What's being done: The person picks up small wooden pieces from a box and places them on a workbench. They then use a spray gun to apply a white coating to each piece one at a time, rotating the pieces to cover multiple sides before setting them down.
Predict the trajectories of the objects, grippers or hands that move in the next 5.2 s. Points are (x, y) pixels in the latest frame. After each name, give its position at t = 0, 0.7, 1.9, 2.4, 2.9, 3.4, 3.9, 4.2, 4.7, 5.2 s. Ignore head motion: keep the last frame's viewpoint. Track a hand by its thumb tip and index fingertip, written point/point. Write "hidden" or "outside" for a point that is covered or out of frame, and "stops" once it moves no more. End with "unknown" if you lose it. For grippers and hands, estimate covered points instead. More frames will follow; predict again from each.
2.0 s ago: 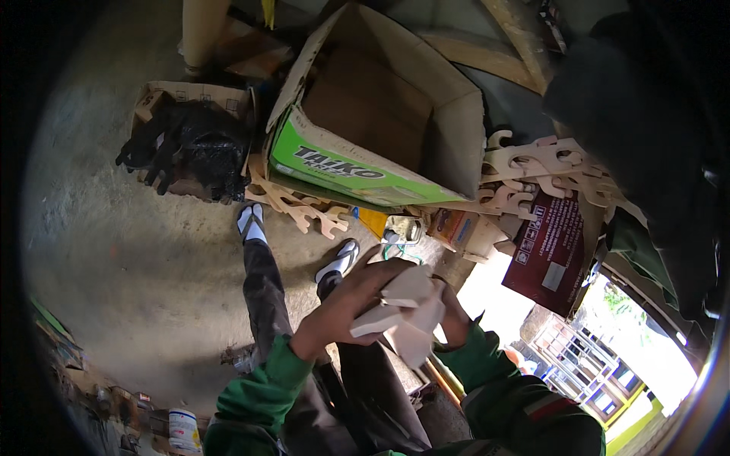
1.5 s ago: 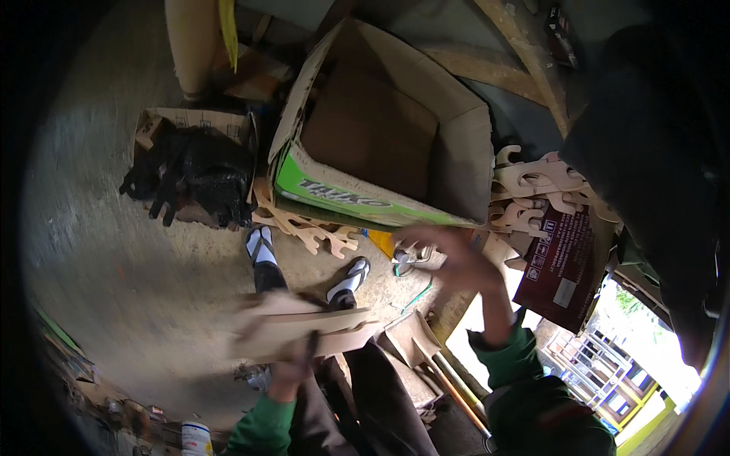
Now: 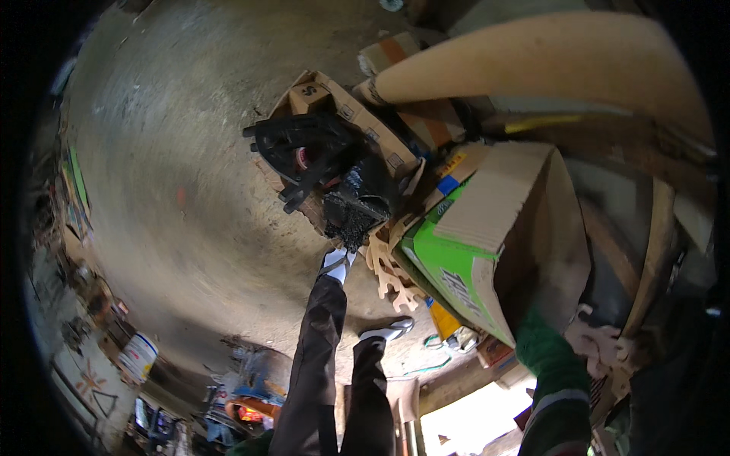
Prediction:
left hand: (298, 385)/(292, 377) (286, 396)/(280, 390) (232, 436)/(212, 416) unknown
right hand: (414, 175)/(404, 162) (339, 124)/(329, 112) outside unknown

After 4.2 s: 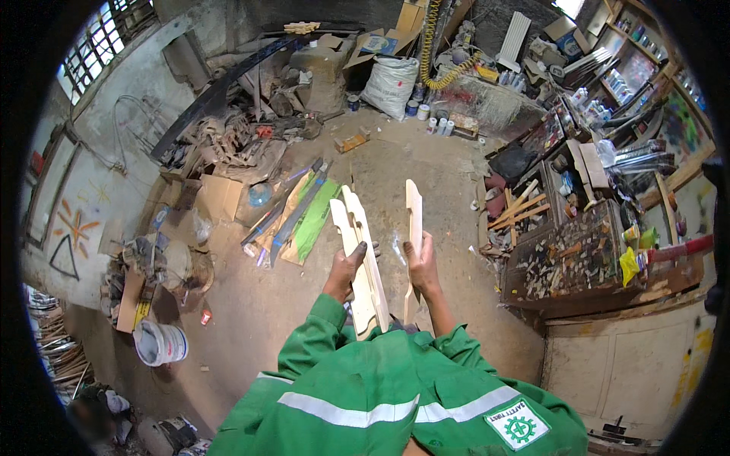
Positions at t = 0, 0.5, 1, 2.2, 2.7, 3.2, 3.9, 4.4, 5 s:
bunch of pale wooden pieces: (359, 260) (363, 111) (394, 52) (347, 22) (337, 25) (295, 61) (289, 23) (293, 24) outside
long shaped wooden piece: (414, 245) (367, 153) (387, 104) (362, 64) hidden hidden hidden hidden (332, 19)
left hand: (364, 244)/(370, 242) (365, 153)/(368, 155) (382, 100)/(382, 105) (353, 61)/(354, 65) (337, 59)/(341, 63) (277, 96)/(281, 95) (281, 43)/(270, 48) (283, 45)/(278, 49) (326, 15)/(325, 16)
right hand: (407, 245)/(415, 235) (373, 155)/(373, 149) (394, 106)/(395, 101) (362, 64)/(363, 62) (339, 66)/(339, 66) (384, 94)/(387, 99) (385, 82)/(387, 86) (386, 76)/(388, 80) (375, 43)/(374, 44)

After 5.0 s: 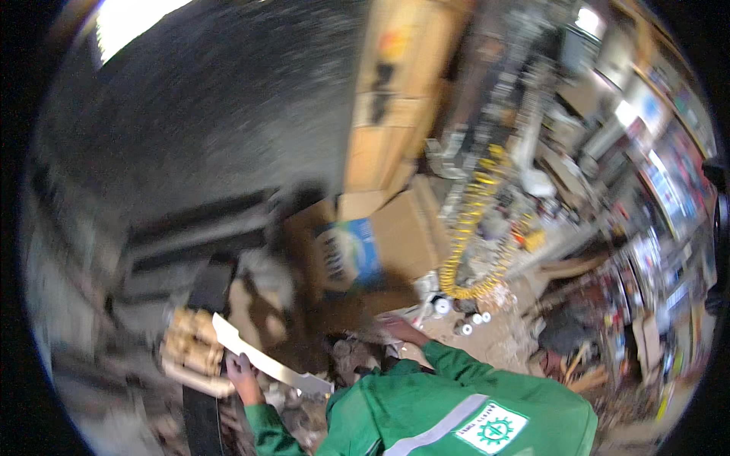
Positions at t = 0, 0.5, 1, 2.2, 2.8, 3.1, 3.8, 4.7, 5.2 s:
long shaped wooden piece: (269, 364) (385, 296) (314, 262) (206, 270) (186, 212) (169, 202) (180, 189) (190, 181) (172, 225)
metal spray gun with cup: hidden (541, 72) (541, 72) (572, 104) (416, 210) (390, 221) (352, 207) (332, 207) (396, 167)
left hand: (241, 352)/(241, 358) (390, 338)/(380, 320) (334, 310)/(327, 307) (222, 328)/(213, 320) (163, 273)/(165, 270) (149, 268)/(153, 260) (157, 257)/(162, 251) (170, 247)/(179, 242) (190, 286)/(189, 277)
right hand: (382, 333)/(376, 326) (396, 339)/(394, 341) (521, 97)/(554, 96) (540, 129)/(554, 121) (412, 285)/(401, 256) (403, 279)/(384, 260) (369, 271)/(372, 248) (345, 269)/(347, 253) (404, 214)/(373, 214)

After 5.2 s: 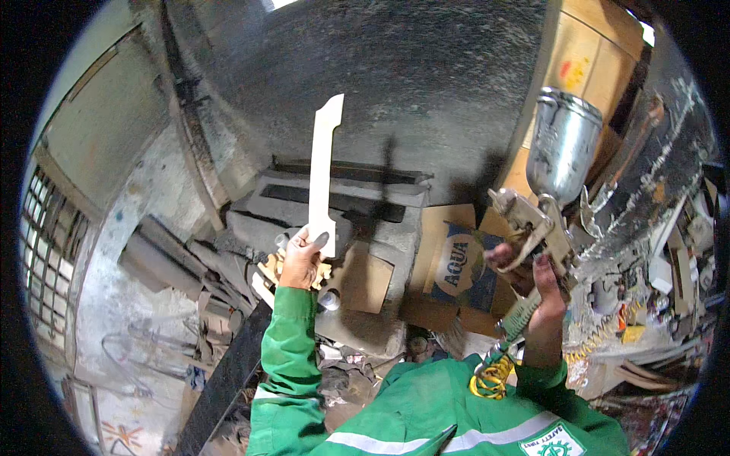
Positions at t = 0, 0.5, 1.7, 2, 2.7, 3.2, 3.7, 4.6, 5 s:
long shaped wooden piece: (322, 174) (308, 182) (269, 219) (270, 215) (380, 202) (315, 205) (306, 183) (306, 187) (289, 202)
metal spray gun with cup: (547, 207) (433, 226) (454, 245) (447, 246) (436, 228) (454, 239) (490, 219) (478, 221) (480, 230)
left hand: (318, 232)/(319, 224) (275, 232)/(275, 219) (224, 251)/(222, 241) (229, 253)/(226, 242) (395, 262)/(396, 250) (272, 168)/(275, 168) (289, 204)/(292, 207) (266, 210)/(267, 208) (247, 217)/(248, 215)
right hand: (539, 255)/(512, 242) (427, 288)/(433, 280) (448, 317)/(460, 283) (445, 319)/(447, 294) (415, 279)/(415, 263) (451, 283)/(443, 274) (476, 275)/(484, 253) (466, 277)/(472, 262) (467, 302)/(481, 262)

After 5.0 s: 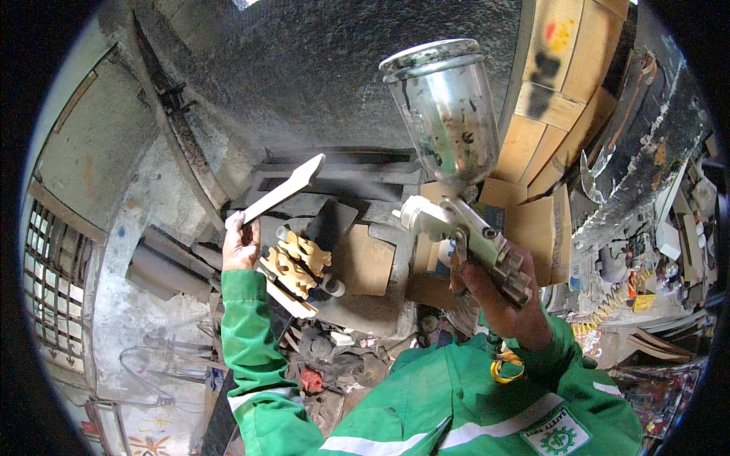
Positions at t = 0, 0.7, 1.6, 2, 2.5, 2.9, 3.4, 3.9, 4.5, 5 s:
long shaped wooden piece: (276, 195) (260, 206) (261, 330) (271, 351) (274, 329) (265, 327) stops
long shaped wooden piece: hidden hidden hidden hidden hidden (283, 294) (270, 297) (209, 253) (284, 172) (292, 171)
metal spray gun with cup: (463, 205) (441, 194) (501, 178) (478, 208) (440, 225) (441, 225) (479, 227) (441, 216) (397, 205) (459, 166)
left hand: (239, 216)/(239, 213) (247, 232)/(237, 238) (237, 349)/(242, 343) (254, 340)/(256, 346) (257, 315)/(254, 325) (308, 301)/(292, 312) (284, 304)/(287, 309) (206, 297)/(205, 294) (250, 214)/(256, 212) (258, 215)/(263, 211)
right hand: (456, 284)/(468, 239) (440, 262)/(441, 237) (516, 208)/(496, 204) (489, 222)/(478, 220) (449, 242)/(442, 242) (446, 246)/(441, 244) (487, 247)/(477, 246) (453, 268)/(435, 257) (393, 269)/(404, 255) (440, 213)/(440, 224)

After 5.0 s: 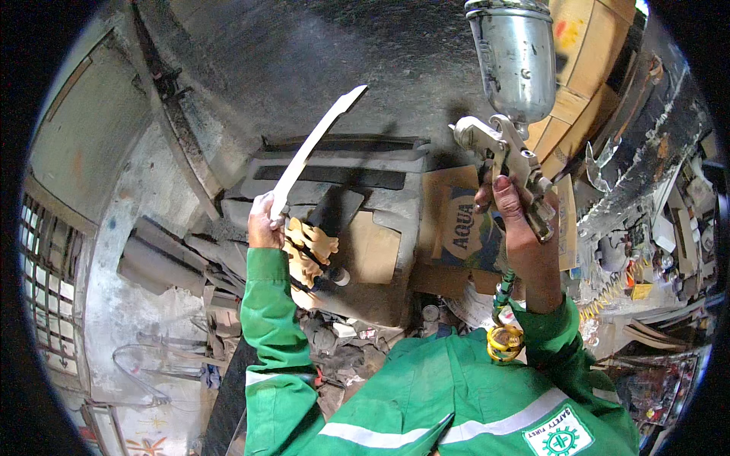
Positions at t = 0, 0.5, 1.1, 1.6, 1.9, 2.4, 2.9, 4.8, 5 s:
long shaped wooden piece: (308, 148) (312, 126) (308, 147) (313, 145) (286, 181) (270, 203) (292, 184) (291, 179) (265, 185)
metal spray gun with cup: (511, 139) (421, 211) (435, 171) (455, 136) (509, 155) (450, 219) (412, 198) (452, 182) (453, 192)
left hand: (269, 194)/(274, 191) (284, 178)/(291, 173) (283, 202)/(280, 189) (288, 207)/(282, 191) (252, 229)/(248, 222) (230, 234)/(229, 232) (356, 234)/(353, 223) (262, 195)/(260, 197) (249, 197)/(251, 195)
right hand: (493, 184)/(490, 195) (424, 278)/(421, 256) (429, 232)/(435, 221) (443, 186)/(444, 182) (500, 206)/(485, 195) (476, 300)/(462, 259) (392, 249)/(397, 220) (451, 246)/(458, 213) (450, 261)/(451, 229)

